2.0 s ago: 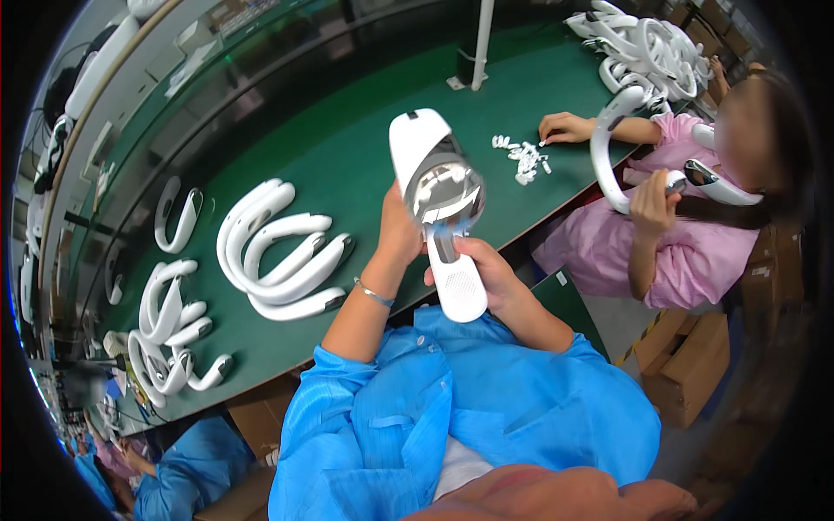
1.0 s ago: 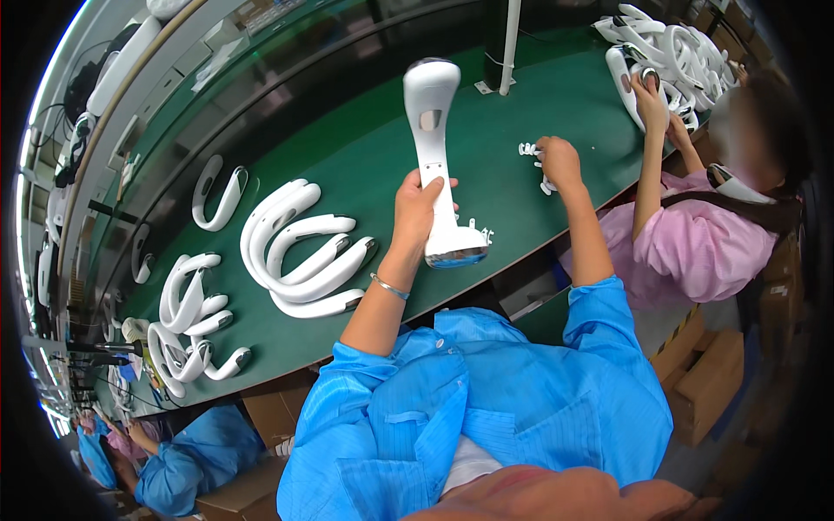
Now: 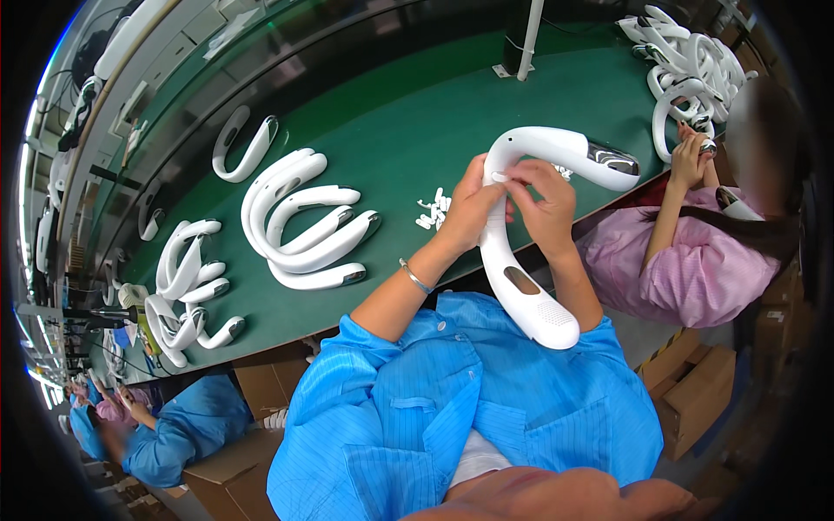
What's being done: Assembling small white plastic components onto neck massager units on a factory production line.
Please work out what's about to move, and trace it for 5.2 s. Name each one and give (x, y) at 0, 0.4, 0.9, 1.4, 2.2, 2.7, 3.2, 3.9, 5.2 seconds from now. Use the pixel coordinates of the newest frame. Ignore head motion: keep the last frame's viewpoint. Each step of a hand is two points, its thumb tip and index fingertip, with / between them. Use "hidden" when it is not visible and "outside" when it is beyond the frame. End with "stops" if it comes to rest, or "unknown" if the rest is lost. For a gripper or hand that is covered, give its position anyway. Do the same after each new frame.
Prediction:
white neck massager: (498, 208) (493, 210) (497, 217) (500, 231) (619, 92) (630, 74) (620, 64) stops
white neck massager: (242, 148) (242, 148) (242, 148) (242, 148) (242, 148) (317, 105) (336, 85) (435, 125) (435, 245)
small white plastic cover: hidden hidden hidden hidden hidden hidden hidden (527, 131) (469, 186)
left hand: (502, 184)/(505, 161) (479, 169)/(503, 167) (482, 176)/(504, 166) (498, 194)/(504, 188) (523, 81)/(504, 63) (300, 106)/(279, 108) (307, 96)/(299, 100) (435, 132)/(444, 132) (464, 185)/(465, 168)
right hand: (509, 183)/(509, 169) (510, 200)/(502, 188) (506, 195)/(507, 185) (515, 201)/(511, 179) (608, 113)/(597, 106) (632, 87)/(638, 99) (562, 145)/(568, 141) (534, 134)/(527, 120) (481, 188)/(474, 184)

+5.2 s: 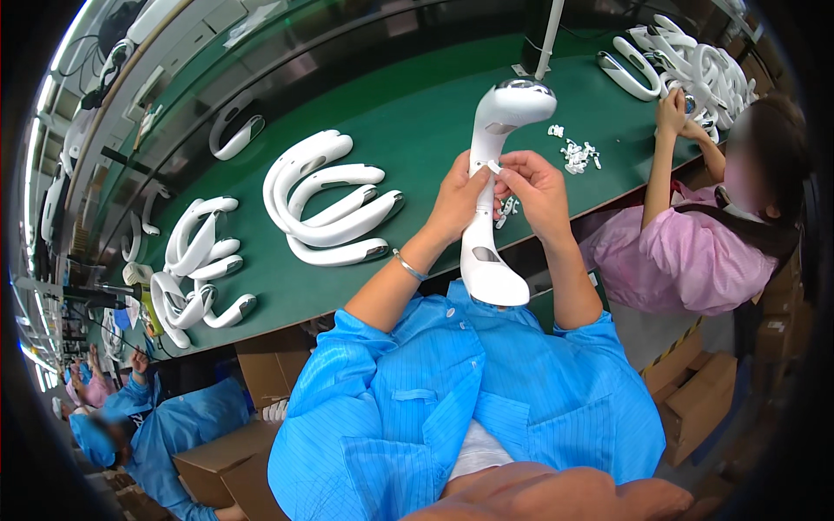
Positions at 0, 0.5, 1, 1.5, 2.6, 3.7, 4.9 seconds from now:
white neck massager: (485, 189) (476, 204) (470, 212) (479, 206) (469, 214) (476, 183) (503, 193)
left hand: (488, 168)/(488, 153) (490, 182)/(492, 161) (487, 182)/(489, 160) (482, 194)/(478, 166) (488, 224)/(500, 220) (477, 191)/(478, 178) (479, 201)/(479, 182)
right hand: (506, 169)/(498, 166) (503, 178)/(497, 166) (505, 182)/(502, 173) (498, 192)/(498, 177) (510, 170)/(508, 150) (495, 193)/(490, 187) (492, 197)/(492, 192)

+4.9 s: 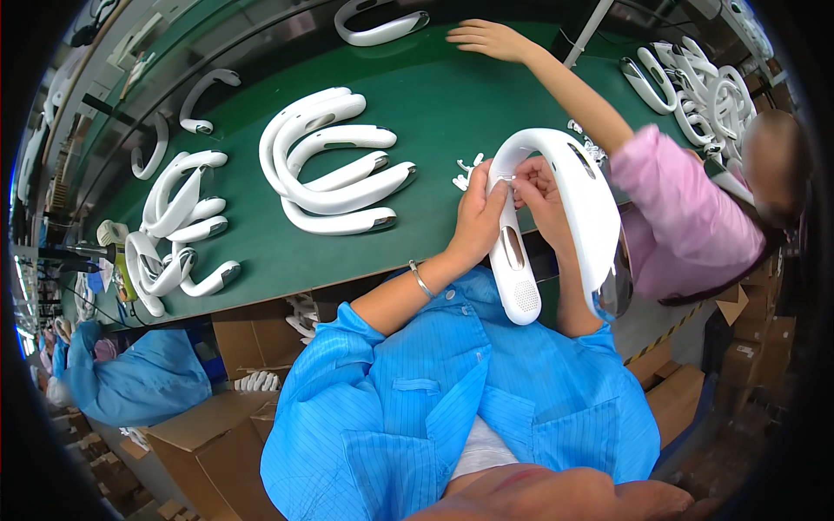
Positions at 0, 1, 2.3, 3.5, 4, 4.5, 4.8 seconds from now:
white neck massager: (541, 182) (415, 122) hidden (658, 90) stops
white neck massager: (201, 99) (201, 99) (259, 60) (575, 118) (573, 157) (552, 185) (548, 196)
small white plastic cover: hidden hidden hidden (552, 110) (533, 127) (523, 142) (515, 149)
left hand: (502, 184)/(503, 165) (454, 113)/(452, 108) (244, 81)/(239, 83) (499, 139)/(503, 141) (520, 161)/(524, 162) (515, 168)/(506, 140) (517, 177)/(510, 139)
right hand: (516, 182)/(517, 177) (484, 193)/(452, 189) (654, 106)/(650, 107) (555, 111)/(550, 97) (545, 140)/(541, 120) (526, 152)/(525, 141) (527, 158)/(524, 148)

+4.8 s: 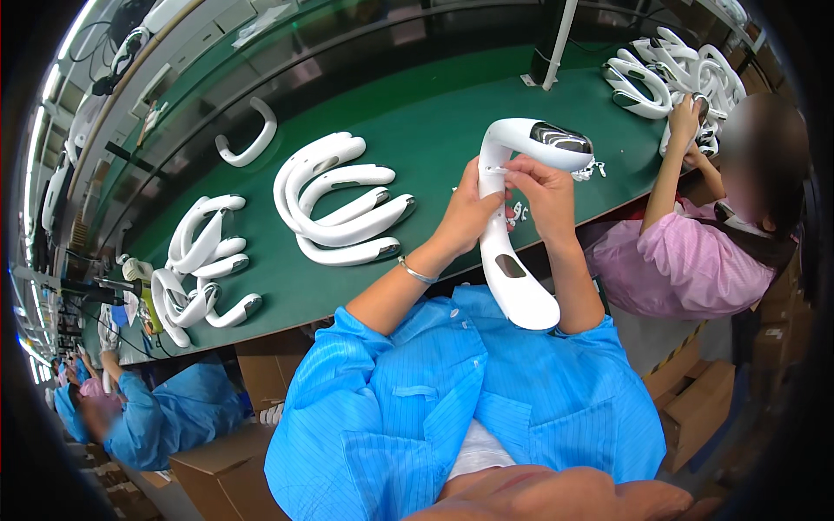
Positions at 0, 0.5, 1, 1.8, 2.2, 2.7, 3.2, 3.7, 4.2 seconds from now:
white neck massager: (495, 202) (524, 208) (524, 208) (486, 205) (477, 214) (444, 215) (489, 203) (500, 197) (509, 205)
small white plastic cover: hidden hidden hidden hidden hidden (514, 211) (526, 197) (512, 200) (495, 203)
left hand: (503, 196)/(495, 162) (504, 190)/(498, 163) (499, 188)/(494, 159) (480, 175)/(497, 181) (478, 181)/(495, 190) (450, 208)/(461, 211) (492, 210)/(496, 200) (492, 207)/(489, 184) (495, 207)/(495, 189)
right hand: (510, 177)/(506, 168) (520, 182)/(529, 154) (513, 181)/(520, 149) (492, 182)/(484, 167) (487, 183)/(481, 167) (521, 218)/(522, 207) (537, 199)/(535, 193) (501, 221)/(504, 201) (518, 205)/(514, 201)

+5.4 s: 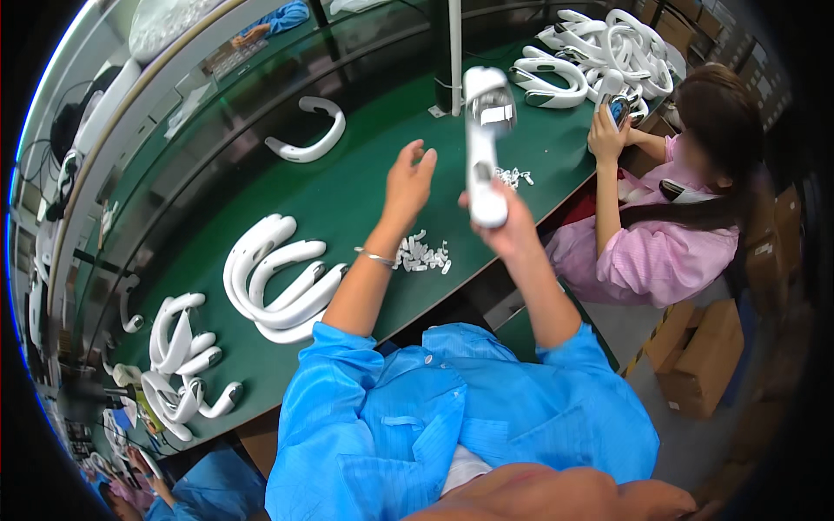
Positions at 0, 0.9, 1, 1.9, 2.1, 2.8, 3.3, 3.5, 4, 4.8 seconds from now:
white neck massager: (485, 143) (571, 70) (554, 70) hidden hidden hidden hidden hidden hidden hidden
white neck massager: (311, 135) (348, 109) (335, 109) (270, 163) (268, 192) (322, 221) (321, 65) (321, 65) (321, 65) hidden
left hand: (427, 155)/(420, 144) (331, 150)/(320, 127) (343, 139)/(335, 112) (273, 212)/(272, 197) (273, 237)/(273, 225) (305, 266)/(307, 260) outside outside outside outside
right hand: (498, 175)/(478, 177) (540, 61)/(558, 67) (533, 27)/(538, 23) outside outside outside outside outside outside outside

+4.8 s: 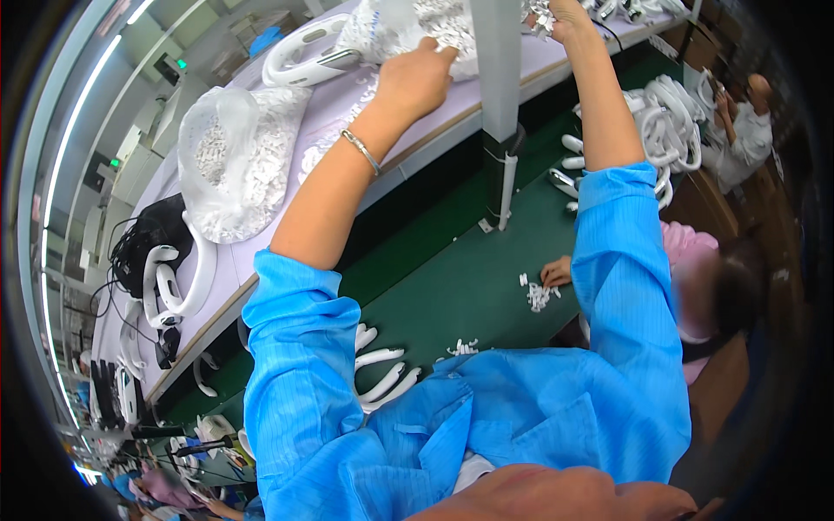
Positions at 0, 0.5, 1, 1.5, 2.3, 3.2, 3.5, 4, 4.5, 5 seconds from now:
white neck massager: (202, 374) (202, 374) (202, 374) (202, 374) (289, 305) (305, 307) (307, 316) (316, 335) (331, 347) (330, 348)
clear bag of white parts: (410, 29) hidden hidden hidden (303, 79) stops
handful of small white parts: (540, 16) (549, 195) (536, 268) (518, 272) (500, 300) stops
left hand: (445, 77)/(450, 55) (445, 46)/(438, 44) (440, 77)/(433, 64) (329, 276)/(330, 263) (291, 329)/(284, 327) (302, 312)/(303, 312) (302, 335)/(304, 335) (314, 358)/(313, 354) (329, 370)/(329, 366) (329, 371)/(327, 361)
right hand: outside (561, 148)/(553, 145) (534, 257)/(538, 249) (527, 263)/(542, 249) (555, 254)/(554, 242) (222, 152)/(219, 148) (220, 152)/(218, 148) (203, 137)/(202, 135) (219, 86)/(217, 86) (246, 95)/(241, 102)

